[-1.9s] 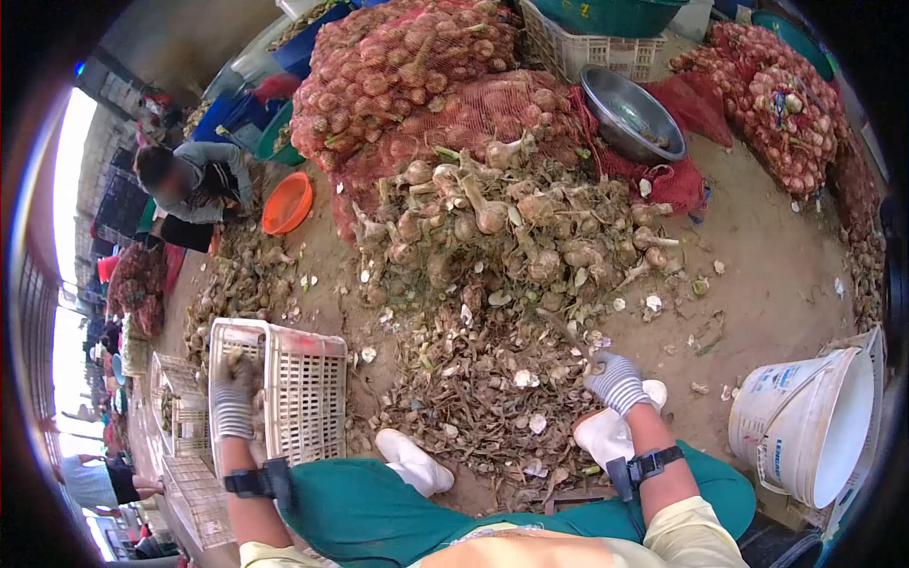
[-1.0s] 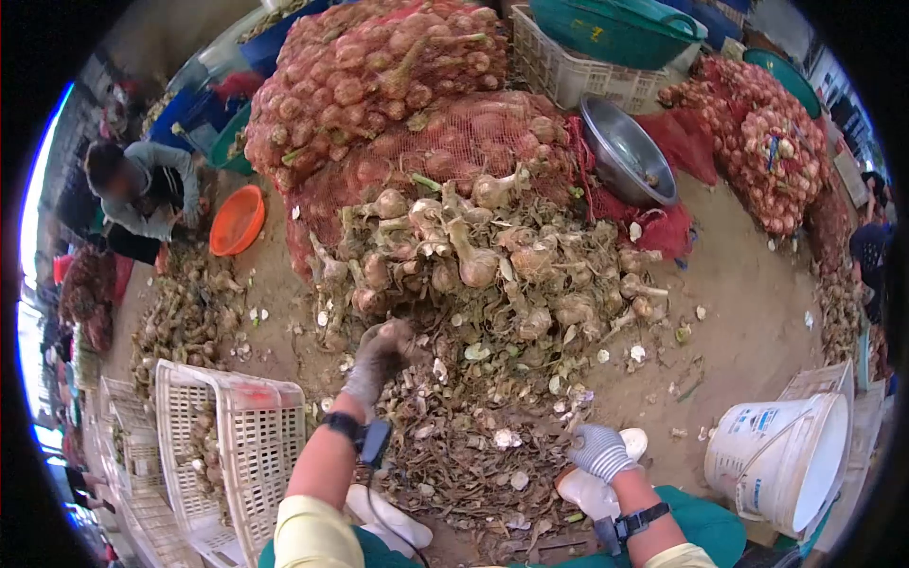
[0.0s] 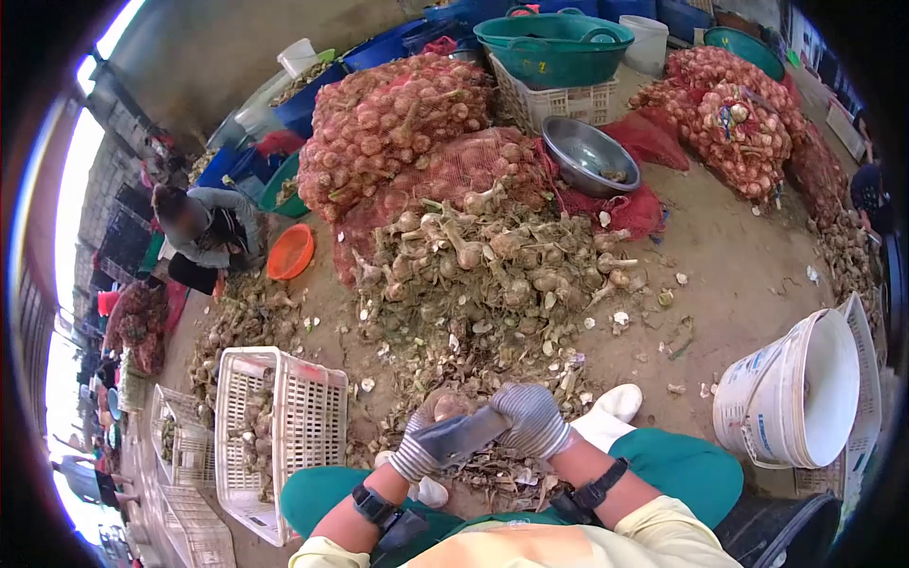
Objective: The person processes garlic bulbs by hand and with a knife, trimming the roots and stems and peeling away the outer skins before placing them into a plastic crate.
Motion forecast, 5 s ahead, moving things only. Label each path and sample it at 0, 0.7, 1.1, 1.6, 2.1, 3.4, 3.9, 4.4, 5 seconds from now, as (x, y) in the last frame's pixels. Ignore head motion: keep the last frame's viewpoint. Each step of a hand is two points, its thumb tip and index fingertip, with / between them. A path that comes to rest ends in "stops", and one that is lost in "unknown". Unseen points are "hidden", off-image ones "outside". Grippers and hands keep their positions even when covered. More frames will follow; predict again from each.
broad-bladed knife: (463, 433) (434, 435) (482, 383) (497, 369) (449, 437) (509, 386) (504, 374) (525, 373) (492, 387)
garlic bulb: (450, 408) (432, 407) (435, 410) (449, 426) (447, 406) (324, 365) hidden hidden hidden
left hand: (450, 413)/(465, 404) (431, 411)/(445, 399) (417, 398)/(439, 388) (434, 406)/(455, 393) (449, 420)/(444, 393) (305, 359)/(327, 354) (423, 313)/(420, 307) (477, 358)/(466, 337) (500, 366)/(503, 363)
right hand: (499, 421)/(493, 409) (484, 431)/(482, 418) (519, 395)/(515, 388) (531, 390)/(532, 387) (500, 426)/(494, 414) (516, 423)/(520, 412) (517, 406)/(524, 396) (533, 396)/(535, 390) (503, 401)/(506, 383)

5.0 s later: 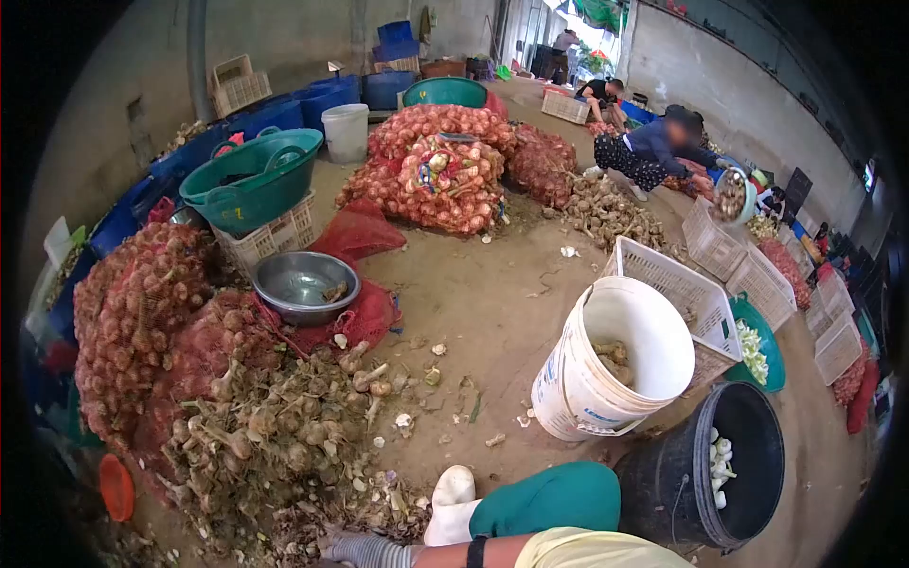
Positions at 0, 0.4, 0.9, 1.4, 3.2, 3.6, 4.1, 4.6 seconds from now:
broad-bladed knife: (326, 559) outside outside outside (342, 497) outside (323, 549) (340, 523)
left hand: (318, 540)/(322, 532) outside outside outside outside outside outside (215, 537)/(216, 535)
right hand: outside/(330, 554) outside outside outside (365, 538)/(359, 523) outside (356, 567)/(358, 554) (358, 548)/(366, 533)

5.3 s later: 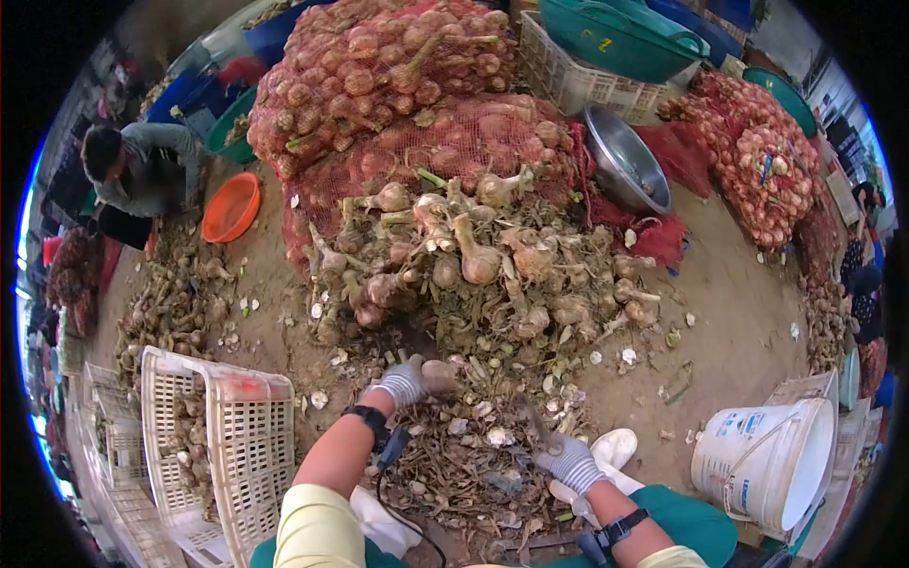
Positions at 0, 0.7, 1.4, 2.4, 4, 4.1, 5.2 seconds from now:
broad-bladed knife: (537, 423) (497, 537) (543, 488) (501, 431) (549, 448) (534, 484) (495, 437)
garlic bulb: (439, 375) (486, 483) (461, 521) hidden hidden hidden hidden
garlic bulb: hidden hidden hidden (366, 354) (520, 547) (516, 567) hidden
left hand: (435, 392)/(421, 362) (452, 466)/(492, 467) (485, 527)/(459, 488) (315, 368)/(301, 350) (462, 509)/(463, 474) (495, 519)/(469, 493) (245, 410)/(222, 385)
right hand: (535, 455)/(548, 444) (534, 529)/(544, 516) (534, 523)/(534, 507) (502, 473)/(512, 453) (522, 524)/(517, 498) (515, 548)/(513, 523) (498, 479)/(505, 461)

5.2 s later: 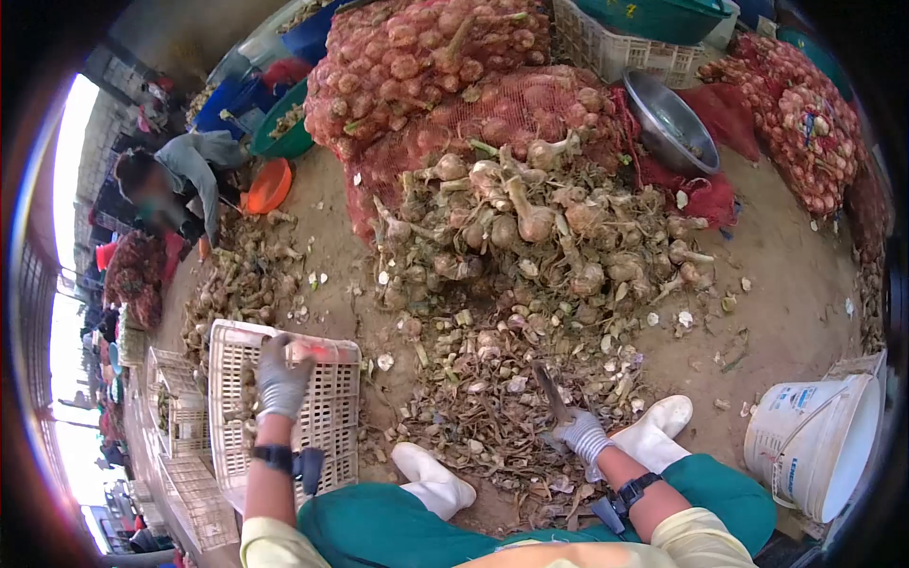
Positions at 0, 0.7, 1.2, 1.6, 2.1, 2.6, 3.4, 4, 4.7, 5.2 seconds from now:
broad-bladed knife: (551, 393) (542, 364) (531, 449) (637, 349) (560, 416) (567, 385) (583, 365) (547, 418) (579, 379) (545, 412)
garlic bulb: (411, 327) (441, 336) (545, 419) (552, 475) (527, 456) (249, 372) hidden hidden hidden hidden
garlic bulb: hidden hidden hidden hidden hidden hidden (512, 334) (554, 392) (555, 460) (511, 423)
left hand: (311, 361)/(291, 340) (452, 357)/(444, 327) (526, 394)/(556, 403) (564, 469)/(556, 432) (523, 421)/(516, 407) (231, 353)/(247, 344) (517, 351)/(514, 325) (566, 407)/(561, 384) (573, 455)/(559, 424) (530, 413)/(510, 381)
right hand: (552, 435)/(560, 419) (555, 405)/(561, 401) (580, 444)/(586, 428) (610, 415)/(614, 405) (571, 453)/(579, 441) (578, 425)/(584, 414) (581, 403)/(589, 397) (596, 415)/(598, 401) (614, 419)/(618, 409) (567, 446)/(570, 432)

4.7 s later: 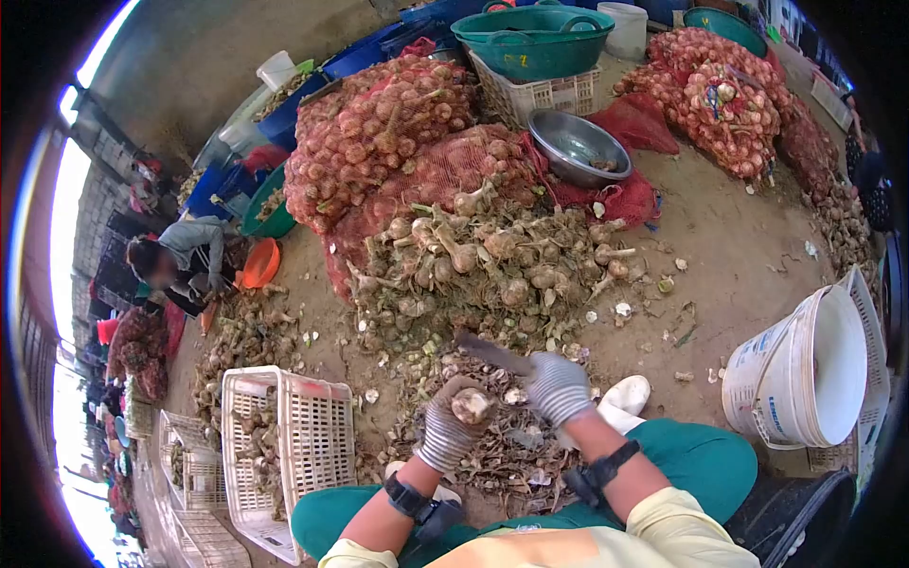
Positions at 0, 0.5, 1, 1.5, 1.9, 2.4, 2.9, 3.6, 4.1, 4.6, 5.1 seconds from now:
broad-bladed knife: (493, 354) (466, 378) (528, 350) (569, 330) (583, 319) (479, 395) (592, 328) (489, 371) (532, 374) (544, 344) (539, 373)
garlic bulb: (472, 406) (432, 378) (305, 351) hidden hidden hidden hidden hidden hidden hidden hidden
large garlic bulb: (513, 290) (513, 290) (513, 290) (514, 289) (502, 303) (490, 368) (473, 418) (435, 391) (306, 379) hidden hidden
long-stemmed garlic bulb: (463, 257) (463, 257) (463, 257) (463, 257) (463, 257) (463, 257) (463, 257) (463, 257) (463, 257) (499, 380) (484, 385)
left hand: (484, 399)/(470, 379) (441, 366)/(429, 352) (297, 354)/(306, 349) (499, 304)/(511, 282) (511, 315)/(496, 279) (498, 388)/(481, 339) (471, 405)/(482, 383) (451, 381)/(453, 384) (282, 364)/(306, 355) (513, 389)/(489, 375) (490, 386)/(491, 366)
right hand: (531, 381)/(534, 374) (490, 403)/(491, 394) (524, 410)/(529, 400) (555, 367)/(562, 366) (566, 358)/(577, 356) (534, 401)/(535, 387) (596, 360)/(604, 359) (508, 397)/(514, 387) (542, 402)/(551, 394) (543, 380)/(559, 367) (553, 386)/(554, 372)

